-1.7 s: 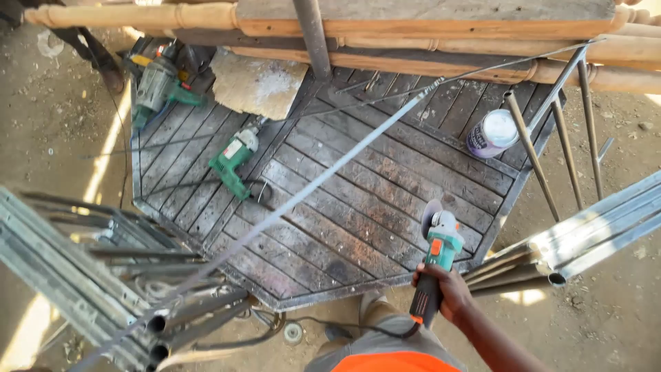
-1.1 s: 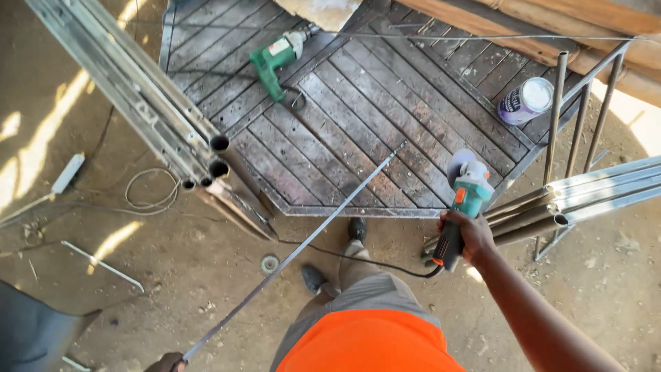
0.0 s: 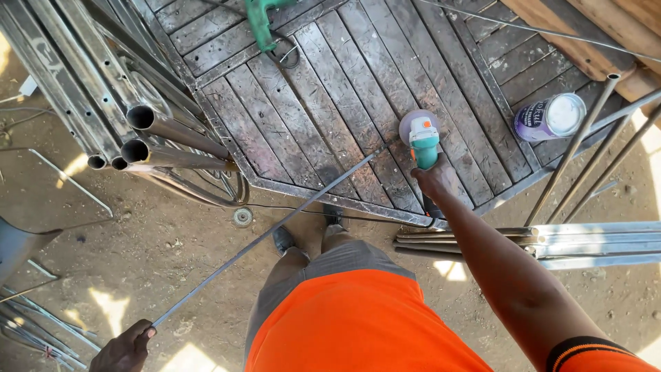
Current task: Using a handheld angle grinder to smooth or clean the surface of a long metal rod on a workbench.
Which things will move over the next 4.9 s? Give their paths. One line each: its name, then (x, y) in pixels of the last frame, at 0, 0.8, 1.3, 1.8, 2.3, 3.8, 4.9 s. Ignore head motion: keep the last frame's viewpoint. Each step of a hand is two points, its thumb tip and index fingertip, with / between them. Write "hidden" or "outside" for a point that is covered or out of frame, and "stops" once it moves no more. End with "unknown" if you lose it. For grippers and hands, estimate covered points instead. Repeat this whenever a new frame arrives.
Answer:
teal angle grinder: (424, 150) (406, 163) (409, 152) (376, 173) (351, 196) hidden hidden
long thin metal rod: (253, 245) (227, 274) (223, 274) (214, 285) (207, 292) hidden hidden
left hand: (150, 326)/(150, 334) (159, 335)/(161, 340) (155, 336)/(157, 338) (159, 337)/(161, 343) (160, 339)/(162, 342) unknown
right hand: (413, 172)/(433, 157) (397, 186)/(418, 157) (401, 175)/(421, 153) (374, 197)/(389, 170) (357, 222)/(367, 199) unknown

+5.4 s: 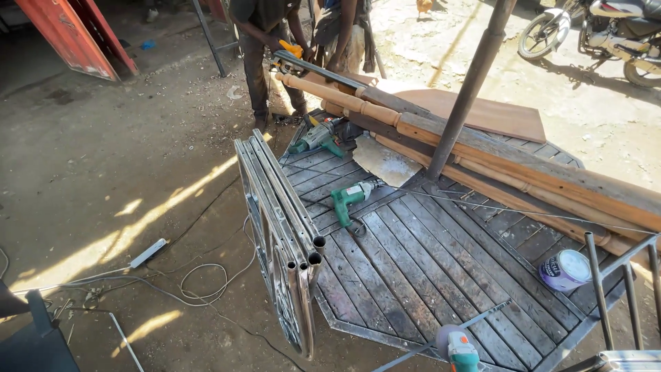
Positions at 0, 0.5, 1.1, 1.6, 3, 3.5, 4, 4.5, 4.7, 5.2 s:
teal angle grinder: hidden (474, 360) (480, 356) (448, 352) (416, 354) (463, 352) (438, 357) (424, 356) (432, 354) (451, 353)
long thin metal rod: hidden (347, 370) (323, 357) (316, 355) (312, 353) (311, 365) (313, 364) (316, 365) (316, 367) (321, 370)

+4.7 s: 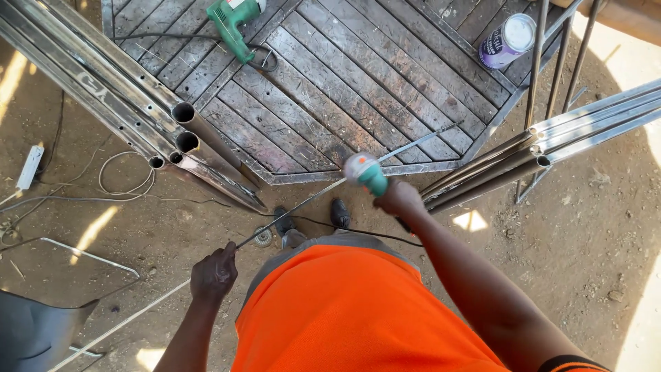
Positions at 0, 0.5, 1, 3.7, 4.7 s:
teal angle grinder: (373, 180) (390, 174) (425, 163) (454, 145) (445, 159)
long thin metal rod: (263, 229) (271, 228) (297, 215) hidden (310, 227)
right hand: (373, 210)/(387, 192) (388, 198)/(398, 188) (409, 182)/(417, 182) (437, 155)/(442, 156) (428, 175)/(438, 174)

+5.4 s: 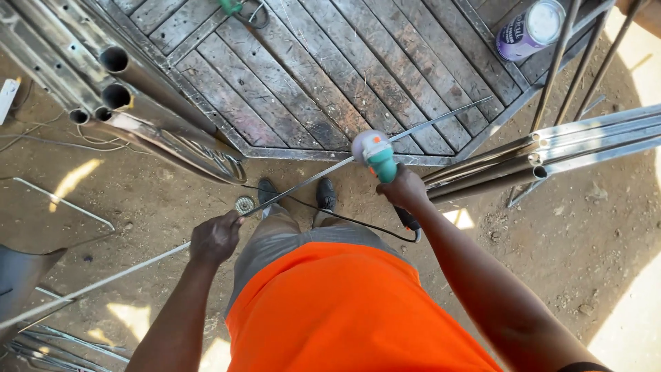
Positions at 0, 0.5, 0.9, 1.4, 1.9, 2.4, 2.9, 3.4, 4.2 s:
teal angle grinder: (382, 165) (383, 160) (359, 167) (411, 149) (412, 149) (369, 163) (424, 146) (447, 136) (450, 135)
long thin metal rod: (274, 202) (272, 197) (269, 197) (258, 209) (257, 210) (260, 209) (260, 210) (280, 197) (290, 194)
left hand: (237, 220)/(236, 226) (252, 212)/(249, 220) (244, 216)/(242, 221) (233, 228)/(226, 235) (230, 229)/(224, 237) (230, 230)/(223, 237) (228, 233)/(221, 239) (223, 238)/(223, 239) (225, 241)/(222, 243)
right hand: (374, 191)/(393, 172) (372, 188)/(392, 171) (356, 196)/(375, 176) (396, 172)/(417, 164) (398, 173)/(419, 163) (365, 193)/(384, 178) (411, 169)/(423, 164) (426, 152)/(441, 151) (429, 148)/(442, 150)

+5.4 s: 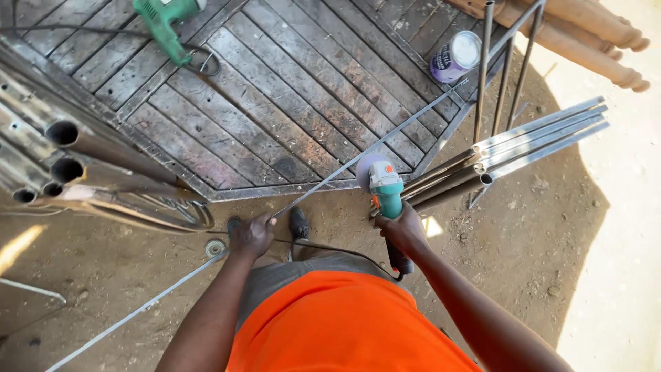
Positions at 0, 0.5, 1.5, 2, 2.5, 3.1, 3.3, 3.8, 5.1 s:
teal angle grinder: (387, 198) (408, 213) (389, 195) (408, 180) (401, 159) (367, 173) (361, 179) (343, 196) (267, 243)
long thin metal rod: (284, 210) (336, 165) (328, 160) (322, 183) (317, 190) (313, 193) (310, 195) (304, 200) (289, 207)
left hand: (271, 222)/(271, 227) (327, 173)/(321, 172) (227, 229)/(223, 222) (213, 271)/(212, 274) (199, 278)/(192, 292) (199, 279)/(199, 289) stops
right hand: (373, 223)/(387, 213) (385, 233)/(400, 225) (370, 218)/(382, 212) (390, 194)/(400, 194) (386, 176)/(404, 172) (362, 198)/(378, 185) (356, 204)/(372, 190) (343, 220)/(355, 202) (282, 266)/(287, 242)

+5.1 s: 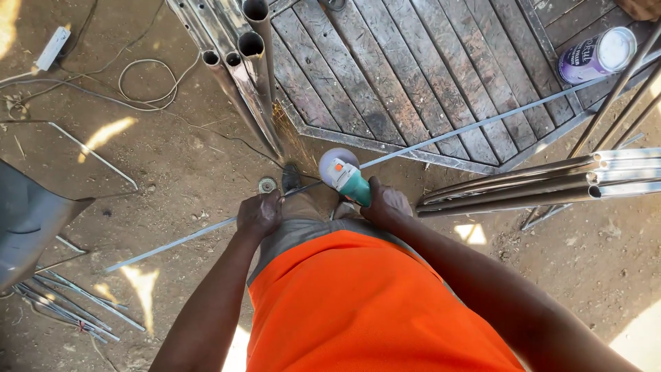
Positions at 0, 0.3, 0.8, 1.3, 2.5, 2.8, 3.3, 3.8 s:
teal angle grinder: (352, 185) (369, 178) (434, 157) (420, 160) (421, 168) (386, 170) (459, 151) (425, 163)
long thin metal rod: (380, 159) (388, 152) (395, 150) (385, 157) (391, 158) (410, 149) (404, 147) (430, 135)
right hand: (362, 210)/(370, 190) (376, 207)/(387, 189) (426, 185)/(444, 171) (413, 187)/(429, 170) (416, 193)/(431, 182) (390, 199)/(404, 182) (444, 176)/(464, 165) (418, 190)/(431, 175)

